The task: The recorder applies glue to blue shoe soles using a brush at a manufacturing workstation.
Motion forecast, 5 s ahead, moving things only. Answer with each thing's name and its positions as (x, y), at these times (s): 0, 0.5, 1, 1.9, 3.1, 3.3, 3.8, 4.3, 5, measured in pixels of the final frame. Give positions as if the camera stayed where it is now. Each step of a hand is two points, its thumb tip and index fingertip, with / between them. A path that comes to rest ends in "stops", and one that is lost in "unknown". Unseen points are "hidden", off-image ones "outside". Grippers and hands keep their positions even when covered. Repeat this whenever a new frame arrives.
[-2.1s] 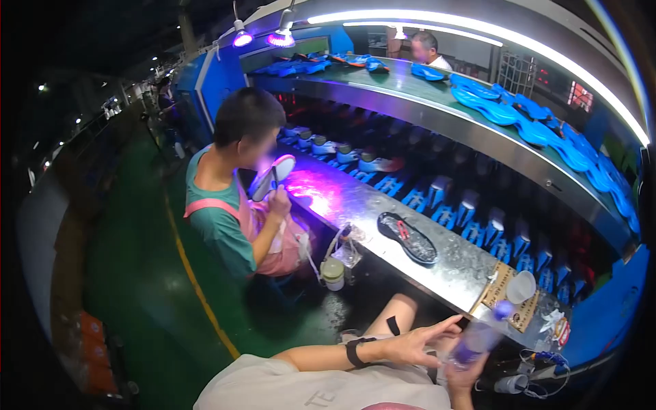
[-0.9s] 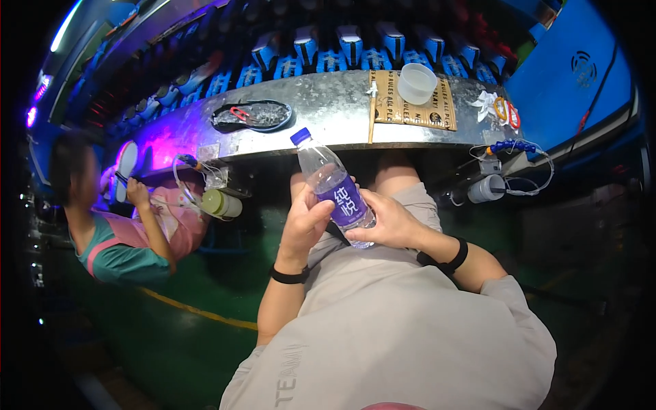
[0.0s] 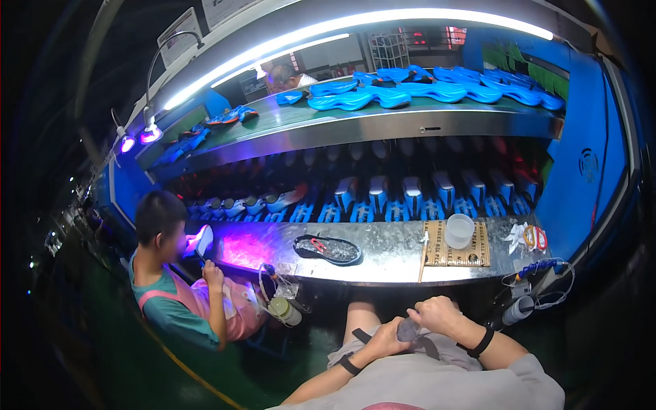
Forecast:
clear water bottle with purple label: (409, 329) (404, 331) (396, 336) (320, 339) (230, 302) (221, 300) (214, 296) (216, 295) (210, 292)
purple bottle cap: (398, 302) (413, 316) (399, 325) (437, 314) (430, 315) stops
left hand: (411, 341)/(406, 325) (406, 347)/(407, 326) (399, 351)/(404, 329) (328, 328)/(292, 286) (283, 288)/(167, 300) (239, 296)/(178, 297) (198, 293)/(180, 294) (202, 289)/(180, 295) (192, 297)/(172, 292)
right hand: (409, 314)/(423, 315) (406, 323)/(412, 314) (403, 330)/(396, 324) (429, 317)/(437, 315) (424, 317)/(431, 316) stops

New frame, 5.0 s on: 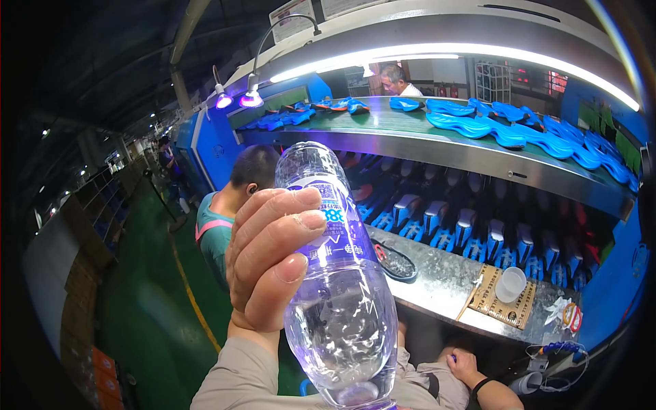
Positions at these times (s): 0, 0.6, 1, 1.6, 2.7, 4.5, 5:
clear water bottle with purple label: (334, 272) (363, 310) (417, 309) (438, 355) (455, 354) hidden hidden
purple bottle cap: (453, 358) (453, 360) (449, 362) (466, 328) hidden hidden hidden
left hand: (307, 269)/(304, 262) (353, 285)/(349, 276) (420, 327)/(428, 297) (436, 369)/(448, 352) (448, 373)/(457, 347) (412, 361)/(408, 353) (410, 361)/(408, 353)
right hand: (447, 357)/(454, 359) (448, 360)/(455, 361) (443, 364)/(450, 363) (459, 334)/(469, 327) (474, 335)/(480, 342) unknown

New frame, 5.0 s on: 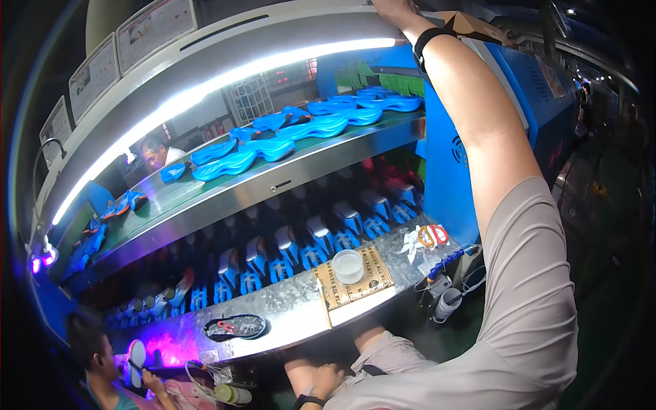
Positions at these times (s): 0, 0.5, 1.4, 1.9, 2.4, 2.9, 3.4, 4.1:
wooden-handled glue brush: (324, 302) (324, 302) (324, 302) (324, 302) (324, 305) (307, 305) (315, 307) (375, 277)
blue shoe sole: hidden hidden hidden hidden hidden (132, 195) (154, 193) (171, 218)
left hand: (343, 372)/(336, 368) (344, 370)/(336, 368) (348, 374)/(339, 372) (345, 373)/(337, 370) (258, 323)/(261, 310) (138, 212)/(126, 203) (159, 198)/(154, 196) (183, 244)/(187, 240)
right hand: outside (390, 30)/(409, 11) (376, 367)/(374, 365) (356, 315)/(346, 306) (331, 313)/(330, 311) (309, 317)/(308, 308) (323, 320)/(317, 308) (364, 279)/(360, 274)

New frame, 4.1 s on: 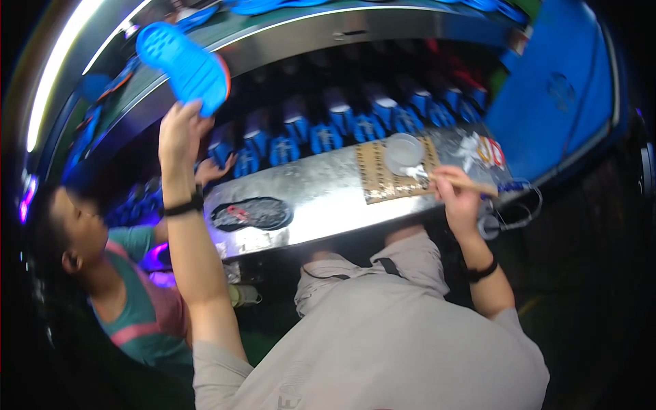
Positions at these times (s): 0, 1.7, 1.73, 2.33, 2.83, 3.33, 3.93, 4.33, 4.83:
wooden-handled glue brush: (456, 181) (374, 189) (374, 191) (390, 223) (400, 213) (415, 209) (409, 195) (386, 183) (392, 220)
blue shoe sole: (184, 68) (320, 205) (320, 205) (308, 201) (298, 199) (299, 198) (307, 197) (323, 197) (314, 194)
left hand: (198, 102)/(204, 96) (335, 254)/(324, 212) (335, 254)/(325, 212) (321, 251)/(315, 211) (317, 256)/(313, 209) (320, 255)/(310, 207) (321, 248)/(309, 207) (340, 255)/(329, 207) (327, 252)/(318, 206)
right hand: (439, 179)/(434, 171) (357, 191)/(351, 184) (357, 192)/(352, 185) (369, 227)/(365, 224) (376, 217)/(370, 212) (389, 214)/(382, 206) (389, 198)/(382, 191) (368, 183)/(363, 174) (371, 220)/(368, 212)

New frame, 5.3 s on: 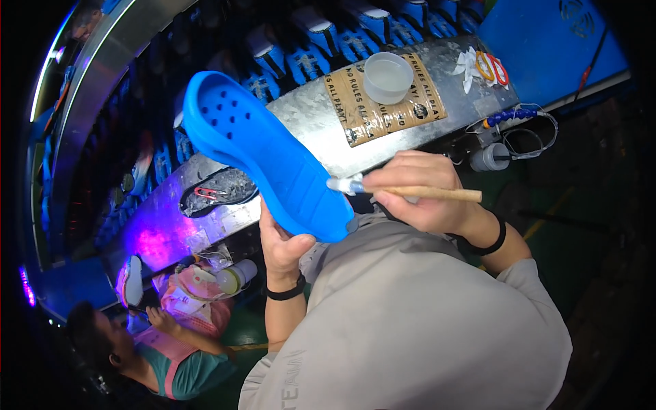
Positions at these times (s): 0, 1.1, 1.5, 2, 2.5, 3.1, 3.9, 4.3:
wooden-handled glue brush: (405, 191) (350, 23) (284, 15) (279, 20) (295, 36) (339, 93) (330, 200) (338, 205)
left hand: (312, 237)/(289, 167) (286, 76)/(260, 76) (296, 58)/(273, 75) (295, 58)/(274, 74) (299, 58)/(275, 70) (280, 114)/(293, 97) (287, 196)/(309, 165) (295, 196)/(308, 172)
right hand: (380, 194)/(373, 186) (329, 27)/(321, 27) (267, 23)/(272, 24) (268, 26)/(268, 26) (290, 43)/(281, 44) (352, 92)/(322, 83) (343, 218)/(327, 225) (344, 219)/(324, 224)

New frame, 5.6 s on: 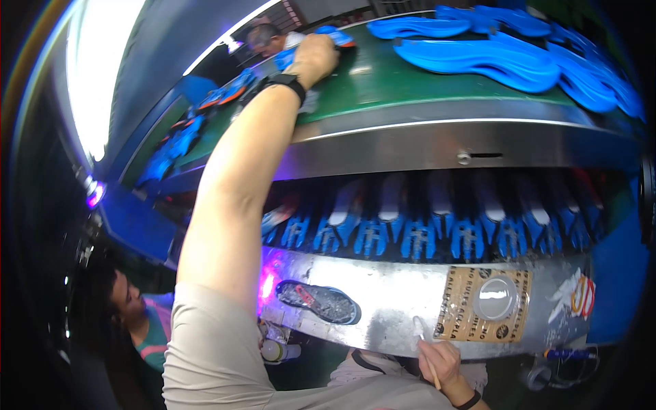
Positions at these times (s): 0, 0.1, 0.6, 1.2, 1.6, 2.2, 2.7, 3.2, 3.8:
wooden-handled glue brush: (427, 354) (428, 354) (431, 349) (445, 345) (533, 314) (530, 294) (470, 332) (448, 348) (449, 347)
blue shoe sole: hidden hidden (185, 134) (240, 123) (277, 178) (382, 334) (390, 339) (384, 347) hidden
left hand: (337, 54)/(324, 47) (337, 53)/(325, 43) (197, 144)/(193, 132) (214, 116)/(205, 122) (275, 206)/(281, 192) (377, 355)/(397, 331) (373, 360)/(392, 326) (364, 368)/(389, 335) unknown
right hand: (422, 356)/(421, 345) (422, 356)/(421, 344) (427, 350)/(426, 339) (436, 342)/(435, 334) (516, 308)/(516, 302) (511, 295)/(514, 290) (455, 330)/(454, 321) (430, 344)/(430, 335) (431, 345)/(429, 337)

